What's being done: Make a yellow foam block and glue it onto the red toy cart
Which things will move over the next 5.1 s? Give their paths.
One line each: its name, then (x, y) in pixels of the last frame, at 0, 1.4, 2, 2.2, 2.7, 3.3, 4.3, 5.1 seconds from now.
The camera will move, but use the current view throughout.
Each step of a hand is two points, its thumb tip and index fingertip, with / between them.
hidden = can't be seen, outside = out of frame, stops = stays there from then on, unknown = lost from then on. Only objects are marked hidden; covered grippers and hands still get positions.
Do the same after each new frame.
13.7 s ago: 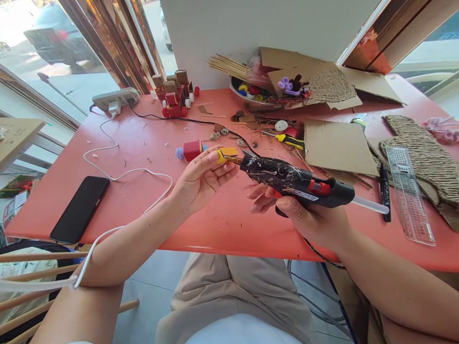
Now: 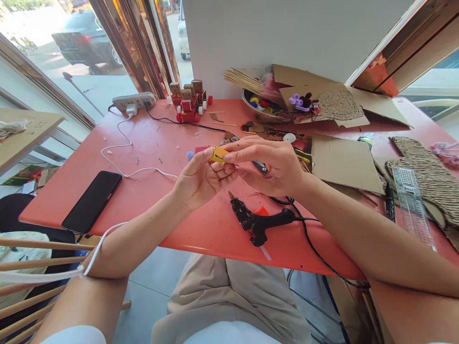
yellow foam block: (220, 155) (228, 164) (228, 165) (225, 162) (227, 162) (230, 169) (232, 169) (234, 162)
left hand: (220, 140)/(217, 151) (234, 162)/(227, 146) (236, 162)/(227, 146) (230, 156)/(228, 150) (233, 156)/(223, 149) (245, 179)/(226, 153) (232, 164)/(222, 152) (232, 158)/(229, 157)
right hand: (234, 167)/(221, 170) (233, 168)/(228, 166) (232, 171)/(229, 172) (231, 169)/(227, 170) (224, 172)/(227, 173) (224, 177)/(235, 170) (229, 174)/(231, 168) (227, 170)/(225, 162)

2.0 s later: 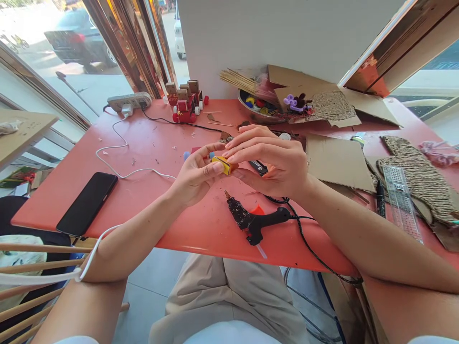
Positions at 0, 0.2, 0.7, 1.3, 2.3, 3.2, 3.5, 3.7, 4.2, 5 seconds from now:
left hand: (230, 162)/(222, 146) (225, 156)/(223, 150) (228, 156)/(219, 149) (240, 179)/(221, 153) (226, 164)/(218, 152) (226, 158)/(224, 157) (242, 170)/(223, 156) (238, 168)/(226, 158) (235, 166)/(219, 155) (230, 171)/(220, 160)
right hand: (227, 171)/(224, 172) (226, 169)/(222, 170) (220, 172)/(223, 173) (220, 177)/(230, 170) (225, 174)/(227, 168) (223, 170)/(221, 162) (224, 171)/(211, 182) (223, 172)/(205, 186) (234, 161)/(226, 111) (226, 150)/(241, 167)

